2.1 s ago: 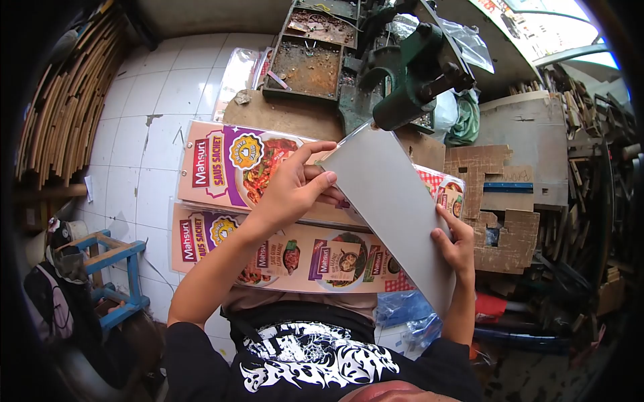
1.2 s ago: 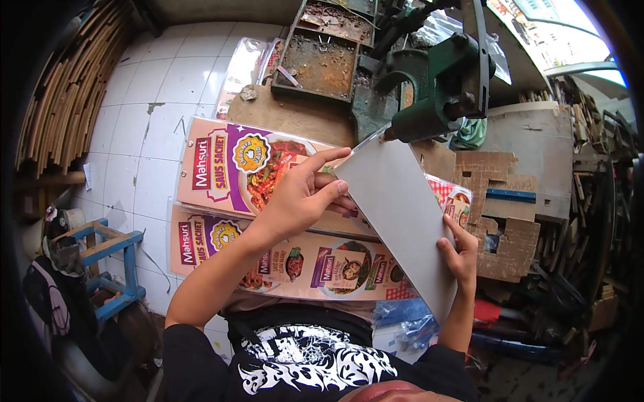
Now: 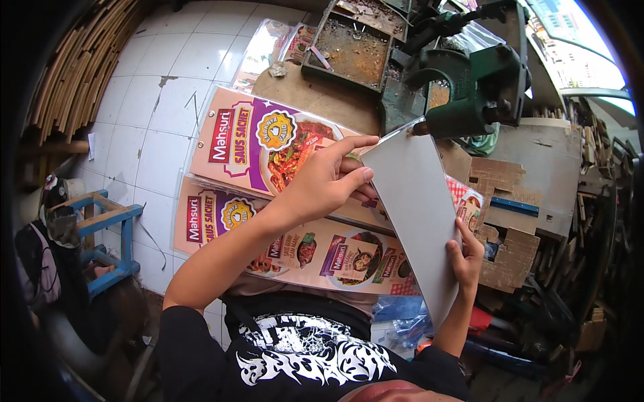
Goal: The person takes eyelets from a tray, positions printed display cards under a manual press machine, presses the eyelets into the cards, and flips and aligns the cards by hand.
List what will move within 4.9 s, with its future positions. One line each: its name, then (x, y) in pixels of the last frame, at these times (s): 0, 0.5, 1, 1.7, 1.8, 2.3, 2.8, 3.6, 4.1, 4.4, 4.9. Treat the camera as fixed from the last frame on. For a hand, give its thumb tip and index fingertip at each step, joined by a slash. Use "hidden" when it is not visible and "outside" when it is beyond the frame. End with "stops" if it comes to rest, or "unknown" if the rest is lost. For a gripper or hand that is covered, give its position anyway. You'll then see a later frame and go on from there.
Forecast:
Mahsuri printed display card with grey back: (419, 213) (403, 254) (411, 256) (411, 255) (410, 255) (409, 255) (406, 250) (433, 225) (430, 222) stops
small metal eyelet: hidden hidden (468, 130) (458, 125) (445, 136) (415, 136) (413, 136) hidden hidden hidden hidden
left hand: (369, 172)/(376, 143) (371, 192)/(376, 173) (372, 192)/(374, 173) (374, 191)/(375, 171) (375, 191)/(376, 171) (374, 192)/(378, 172) (375, 192)/(378, 171) (399, 153)/(391, 128) stops
right hand: (449, 242)/(457, 220) (439, 261)/(440, 255) (467, 132)/(468, 129) (456, 124)/(457, 121) (440, 128)/(440, 122) (415, 134)/(415, 126) (425, 237)/(440, 203) (446, 192)/(461, 163) stops

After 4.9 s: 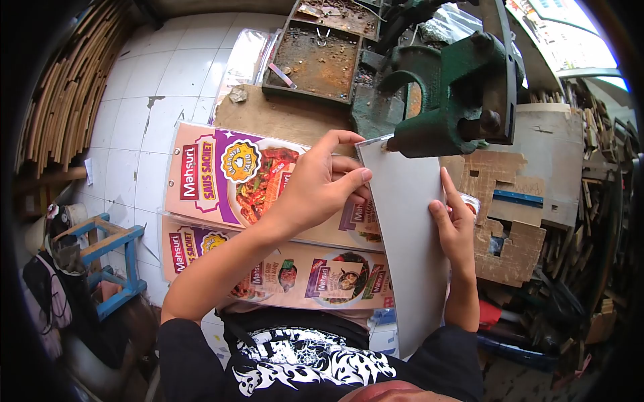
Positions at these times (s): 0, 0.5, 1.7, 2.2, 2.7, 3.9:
Mahsuri printed display card with grey back: (413, 239) (412, 245) (417, 250) (415, 248) (414, 257) (460, 335)
left hand: (367, 172)/(360, 145) (369, 174)/(364, 141) (369, 176)/(365, 143) (369, 176)/(363, 142) (353, 183)/(363, 144) unknown
right hand: (431, 202)/(443, 170) (430, 202)/(440, 170) (432, 203)/(444, 171) (431, 204)/(442, 172) (443, 225)/(461, 191) (487, 297)/(433, 301)

